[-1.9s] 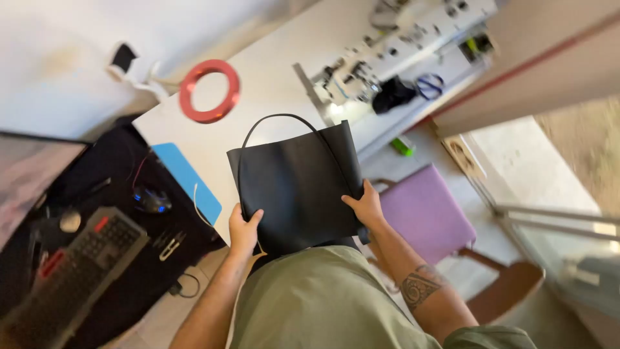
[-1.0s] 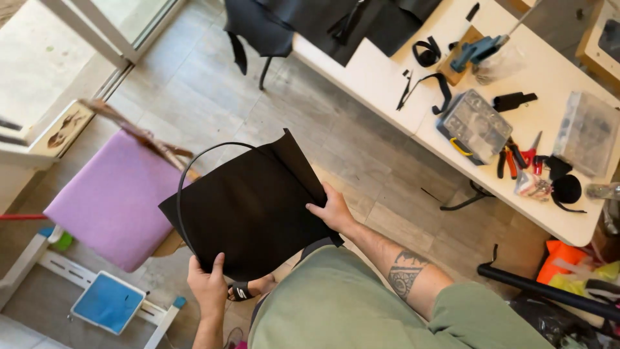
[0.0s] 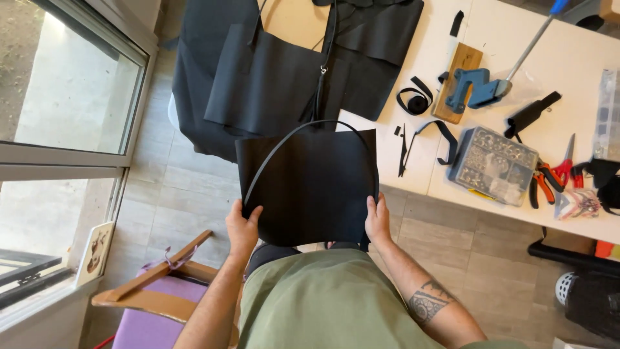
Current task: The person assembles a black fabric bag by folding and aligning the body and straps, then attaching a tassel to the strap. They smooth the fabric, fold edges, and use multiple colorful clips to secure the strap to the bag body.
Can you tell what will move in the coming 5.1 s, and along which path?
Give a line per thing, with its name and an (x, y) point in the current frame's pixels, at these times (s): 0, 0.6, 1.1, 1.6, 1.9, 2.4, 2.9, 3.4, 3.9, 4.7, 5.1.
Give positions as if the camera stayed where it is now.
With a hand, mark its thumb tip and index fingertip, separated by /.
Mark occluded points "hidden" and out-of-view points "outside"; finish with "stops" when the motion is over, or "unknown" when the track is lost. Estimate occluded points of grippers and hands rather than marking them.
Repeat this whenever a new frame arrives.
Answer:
black leather bag panel: (306, 189) (280, 110) (279, 100) (273, 104) (271, 99) (276, 90) stops
black rolled leather strap: (322, 121) (305, 41) (300, 43) (295, 59) (295, 53) (303, 43) (297, 39) (298, 37) (298, 32) outside outside
left hand: (258, 206)/(248, 210) (236, 113)/(221, 113) (228, 96)/(217, 92) (213, 96)/(209, 93) (214, 93)/(208, 89) (220, 82)/(213, 78) (220, 78)/(213, 75) (220, 75)/(214, 71) (218, 74)/(217, 72) (271, 58)/(269, 58) (254, 71)/(268, 77)
right hand: (368, 196)/(371, 193) (337, 130)/(341, 130) (333, 114)/(335, 117) (337, 128)/(339, 129) (336, 120)/(338, 121) (339, 111)/(341, 111) (339, 113)/(341, 113) (340, 113)/(341, 113) (347, 113)/(347, 109) (257, 53)/(258, 54) (266, 60)/(264, 67)

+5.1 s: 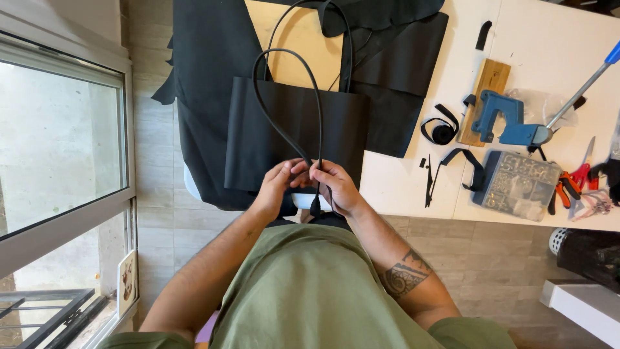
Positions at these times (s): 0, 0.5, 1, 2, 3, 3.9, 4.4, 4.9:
black rolled leather strap: (278, 49) (318, 47) (320, 101) (277, 30) (265, 71) stops
left hand: (289, 163)/(302, 160) (295, 164)/(301, 166) (269, 188)/(270, 178) (246, 146)/(250, 146) (261, 111)/(257, 109) (260, 114)/(255, 112) (260, 116)/(237, 104) (259, 116)/(230, 98)
right hand: (311, 170)/(310, 179) (315, 175)/(313, 182) (344, 192)/(348, 187) (364, 163)/(364, 153) (347, 129)/(351, 123) (348, 125)/(352, 123) (347, 127)/(362, 123) (345, 128)/(367, 120)

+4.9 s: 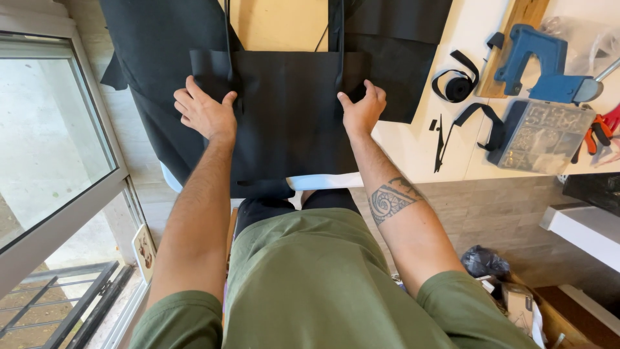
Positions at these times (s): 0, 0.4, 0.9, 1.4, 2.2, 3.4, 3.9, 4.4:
black rolled leather strap: (230, 39) (229, 42) (232, 41) (232, 42) (233, 36) outside outside outside
left hand: (233, 95)/(191, 80) (235, 97)/(193, 83) (235, 95)/(194, 82) (237, 92)/(203, 61) (239, 91)/(230, 83) (242, 89)/(240, 86) stops
right hand: (340, 96)/(366, 83) (342, 95)/(369, 82) (342, 96)/(368, 82) (344, 94)/(358, 78) (343, 95)/(358, 79) outside unknown

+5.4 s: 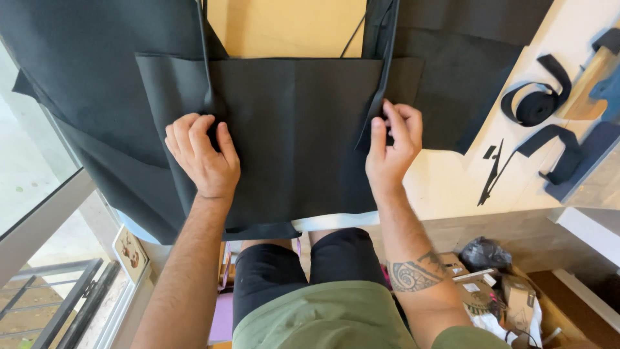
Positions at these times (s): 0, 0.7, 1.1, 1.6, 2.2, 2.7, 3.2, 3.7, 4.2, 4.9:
black leather bag panel: (286, 141) (286, 141) (277, 140) (275, 135) (272, 136) (272, 136) (273, 135) (276, 135) (280, 132) (280, 128)
black rolled leather strap: (205, 48) (352, 104) (303, 110) (291, 128) (288, 128) (290, 134) (290, 136) (294, 106) stops
left hand: (221, 124)/(215, 122) (130, 225)/(135, 220) (192, 242)/(183, 237) (186, 238)/(179, 242) (185, 235)/(180, 241) (186, 234)/(178, 241) (186, 236)/(177, 238) (189, 234)/(177, 234) (192, 235)/(184, 230) (190, 235)/(184, 232)
right hand: (380, 117)/(387, 102) (391, 121)/(393, 85) (387, 121)/(387, 86) (378, 123)/(383, 89) (378, 128)/(383, 93) (378, 128)/(383, 93) (379, 127)/(383, 94) (329, 216)/(345, 190) (248, 233)/(248, 220) (253, 231)/(251, 215)

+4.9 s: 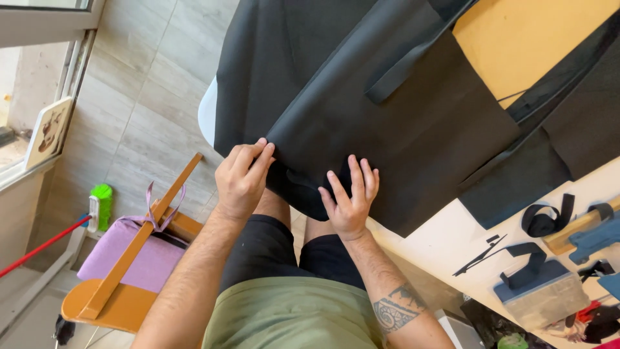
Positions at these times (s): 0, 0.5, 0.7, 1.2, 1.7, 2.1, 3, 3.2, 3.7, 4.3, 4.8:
black leather bag panel: (392, 118) (392, 115) (392, 118) (389, 123) (389, 123) (389, 123) (389, 123) (389, 123) (392, 134) (412, 139) (417, 145)
left hand: (274, 152)/(270, 145) (279, 151)/(270, 145) (281, 163)/(276, 150) (311, 197)/(309, 165) (343, 201)/(336, 167) (397, 212)/(411, 209) (421, 252)/(430, 248) (422, 253)/(429, 250) (429, 253)/(435, 252) (440, 255)/(442, 254) (438, 257)/(438, 253)
right hand: (320, 186)/(329, 171) (321, 188)/(328, 172) (321, 189)/(328, 172) (319, 190)/(326, 174) (369, 221)/(370, 210) (387, 249)/(392, 242) (395, 259)/(392, 255) (400, 260)/(398, 255) (396, 257)/(420, 249) (392, 252)/(412, 244) (391, 253)/(413, 244)

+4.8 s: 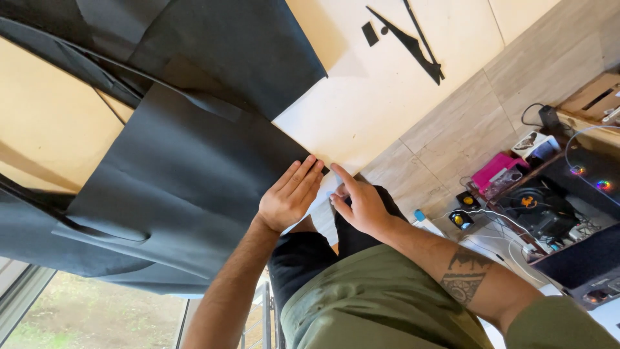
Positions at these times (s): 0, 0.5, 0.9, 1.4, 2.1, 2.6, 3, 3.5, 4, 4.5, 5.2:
black leather bag panel: (189, 184) (177, 182) (177, 197) (169, 206) (169, 206) (169, 206) (149, 219) (146, 223) (138, 226) (137, 226) (145, 228)
black rolled leather strap: (87, 50) (87, 50) (85, 34) (73, 34) (63, 33) outside outside outside outside outside (28, 26)
left hand: (321, 184)/(322, 175) (304, 195)/(310, 181) (296, 198)/(304, 181) (307, 194)/(310, 190) (296, 198)/(301, 191) (148, 233)/(138, 229) (44, 247)/(25, 243) (65, 246)/(45, 250) (58, 241)/(48, 246) (58, 238)/(59, 248) (133, 252)/(103, 241)
right hand: (332, 196)/(333, 165) (302, 160)/(291, 146) (182, 112)/(176, 90) (155, 141)/(161, 130) (146, 155)/(156, 144) (149, 162)/(165, 144) (147, 161)/(162, 146) (144, 164)/(158, 148) (145, 164)/(158, 148) (145, 164)/(158, 148) (145, 170)/(158, 149)

